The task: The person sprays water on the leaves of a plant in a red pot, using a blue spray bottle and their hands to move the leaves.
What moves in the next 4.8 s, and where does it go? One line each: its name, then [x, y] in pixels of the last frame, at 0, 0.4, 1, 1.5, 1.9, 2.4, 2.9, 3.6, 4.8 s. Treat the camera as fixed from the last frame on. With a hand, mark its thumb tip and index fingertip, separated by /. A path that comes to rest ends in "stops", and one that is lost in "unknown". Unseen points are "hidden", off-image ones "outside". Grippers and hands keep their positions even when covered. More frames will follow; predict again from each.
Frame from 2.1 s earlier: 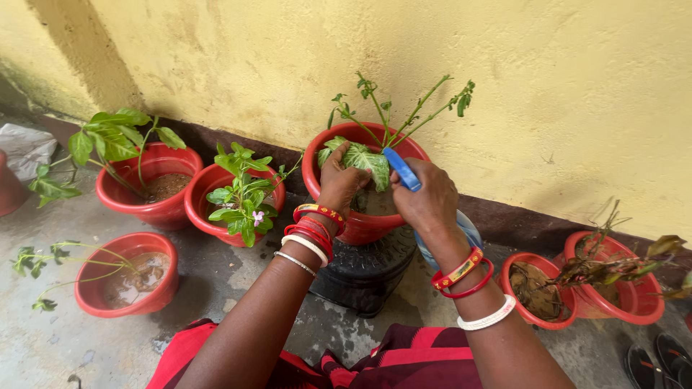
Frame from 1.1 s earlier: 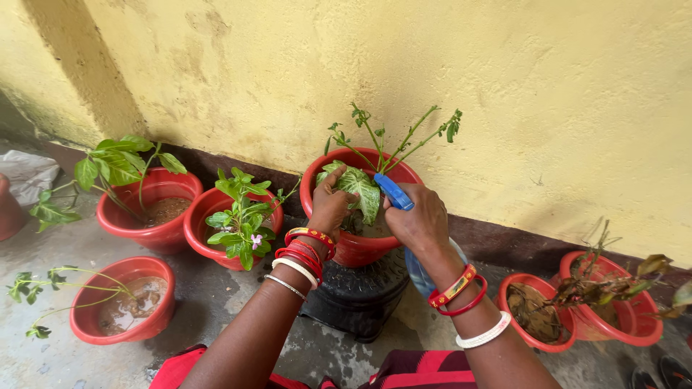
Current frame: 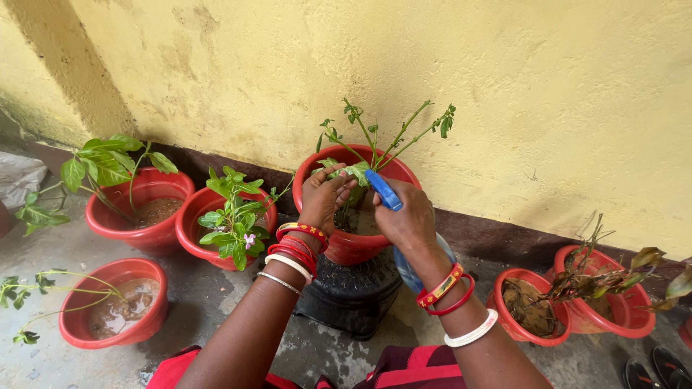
blue spray bottle: [387, 194] [398, 193] [395, 189] [391, 193] [403, 185] [390, 196] [385, 195] [415, 184] [417, 182]
left hand: [343, 173]/[343, 165] [345, 186]/[345, 169] [345, 193]/[332, 165] [350, 191]/[348, 178] [347, 194]/[348, 175] [348, 186]/[345, 175] [348, 191]/[344, 171] stops
right hand: [383, 201]/[377, 201] [394, 201]/[387, 202] [392, 197]/[385, 201] [379, 193]/[385, 203] [395, 197]/[387, 200] [383, 212]/[376, 214] [374, 206]/[381, 216] [407, 194]/[405, 203] [411, 194]/[413, 205]

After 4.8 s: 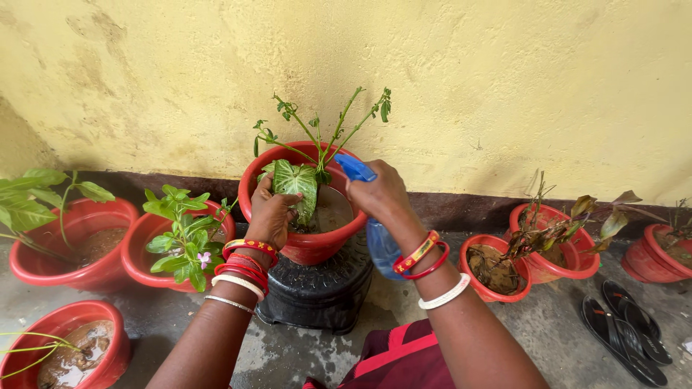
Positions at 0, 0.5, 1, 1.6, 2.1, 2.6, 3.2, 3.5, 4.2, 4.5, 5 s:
blue spray bottle: [358, 171] [309, 190] [326, 126] [355, 153] [323, 151] [355, 127] [327, 133] [314, 153] [343, 159] [332, 169] [357, 174]
left hand: [298, 194]/[287, 168] [299, 195]/[281, 166] [297, 193]/[286, 169] [294, 192]/[285, 168] [294, 193]/[283, 172] [294, 193]/[285, 170] [295, 192]/[286, 171] [296, 191]/[284, 170] [295, 193]/[282, 169] [296, 191]/[278, 168] [310, 180]/[278, 159]
right hand: [354, 183]/[358, 194] [306, 197]/[307, 196] [320, 145]/[319, 148] [353, 178]/[347, 179] [323, 176]/[320, 176] [367, 154]/[359, 151] [335, 155]/[336, 155] [319, 174]/[318, 179] [350, 172]/[360, 178] [322, 183]/[329, 176] [350, 184]/[347, 187]

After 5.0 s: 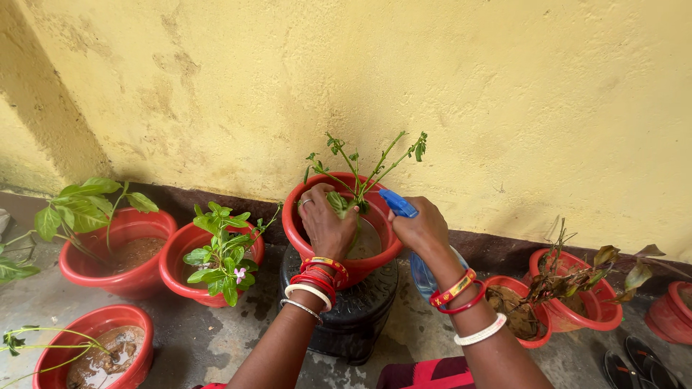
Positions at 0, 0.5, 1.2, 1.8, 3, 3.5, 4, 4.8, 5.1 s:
blue spray bottle: [401, 206] [403, 212] [396, 217] [391, 219] stops
left hand: [356, 208]/[329, 188] [373, 217]/[365, 202] [356, 210]/[356, 199] [349, 206]/[351, 198] [325, 192]/[308, 205] [334, 197]/[339, 202] [339, 222]/[347, 211] [325, 200]/[334, 207] [330, 202]/[338, 208]
right hand: [394, 215]/[390, 217] [393, 221]/[389, 224] [395, 230]/[382, 223] [385, 227]/[380, 227] [386, 233]/[381, 232] stops

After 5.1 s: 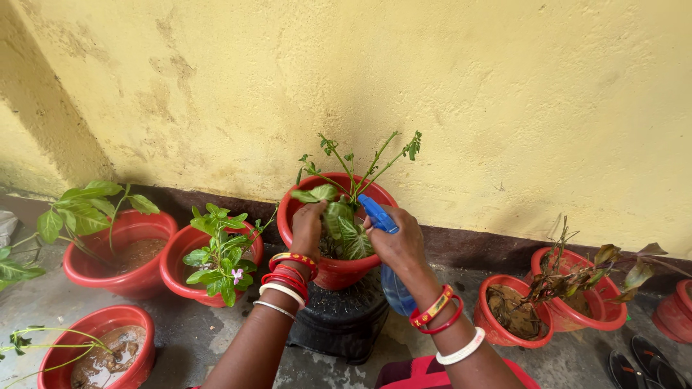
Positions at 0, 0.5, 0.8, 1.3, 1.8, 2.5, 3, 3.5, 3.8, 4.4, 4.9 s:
blue spray bottle: [379, 216] [392, 218] [384, 211] [386, 209] [389, 211] [378, 218] [404, 215] [371, 220] [376, 198] [370, 207] [376, 179]
left hand: [321, 199]/[330, 205] [342, 211]/[343, 212] [331, 197]/[335, 219] [330, 195]/[332, 214] [341, 215]/[341, 218] [335, 207]/[335, 217] [331, 212]/[315, 226] [350, 222]/[339, 209] [334, 217]/[315, 199] [316, 199]/[318, 190] [312, 197]/[315, 191]
right hand: [371, 227]/[366, 229] [384, 226]/[378, 223] [378, 222]/[369, 217] [380, 222]/[372, 216] [385, 221]/[378, 223] [376, 227]/[370, 226] [403, 227]/[395, 225] [367, 229]/[361, 227] [372, 209]/[367, 212] [372, 224]/[367, 226] [374, 190]/[382, 199]

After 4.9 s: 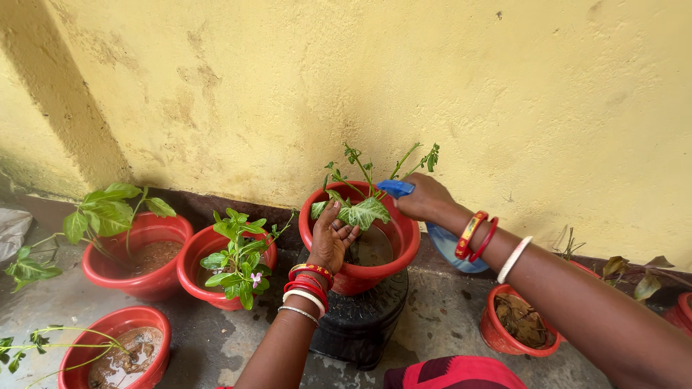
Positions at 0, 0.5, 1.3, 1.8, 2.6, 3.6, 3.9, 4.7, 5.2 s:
blue spray bottle: [398, 189] [400, 214] [415, 197] [376, 213] [402, 204] [413, 221] [410, 223] [410, 225] [407, 228]
left hand: [335, 204]/[334, 198] [333, 203]/[338, 198] [332, 205]/[341, 205] [332, 206]/[345, 204] [335, 204]/[343, 204] [379, 214]/[363, 197] [377, 209]/[371, 206] [363, 199]/[358, 208] [371, 205]/[361, 211]
right hand: [395, 200]/[404, 209] [394, 224]/[409, 235] [402, 207]/[419, 222] [377, 224]/[387, 230] [403, 216]/[405, 223] [404, 229]/[400, 228] [406, 235]/[398, 228] [400, 234]/[399, 234] [402, 238]/[397, 239]

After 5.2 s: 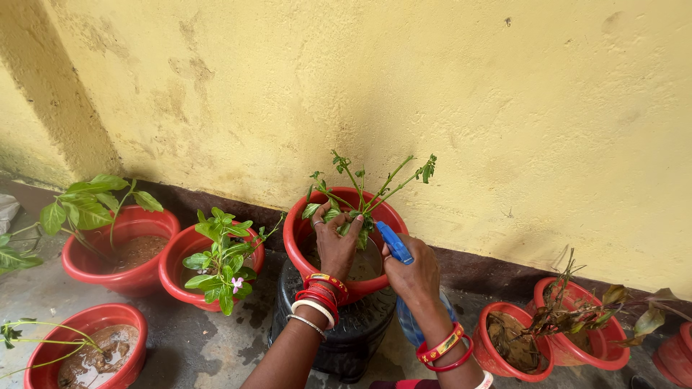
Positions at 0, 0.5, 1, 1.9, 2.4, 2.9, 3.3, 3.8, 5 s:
blue spray bottle: [397, 246] [400, 245] [398, 247] [396, 245] [399, 245] [395, 245] [390, 250] [385, 255] [382, 253]
left hand: [361, 217]/[350, 223] [351, 212]/[348, 219] [366, 225]/[356, 224] [352, 216]/[352, 219] [352, 221]/[351, 213] [331, 225]/[327, 223] [354, 235]/[336, 226] [341, 236]/[336, 232] [337, 239]/[316, 216]
right hand: [391, 257]/[385, 258] [391, 253]/[389, 253] [388, 252]/[383, 254] [393, 256]/[387, 256] [388, 250]/[385, 250] [385, 251]/[383, 251] [380, 256]/[378, 255] [377, 262]/[374, 259] [377, 267]/[369, 262]

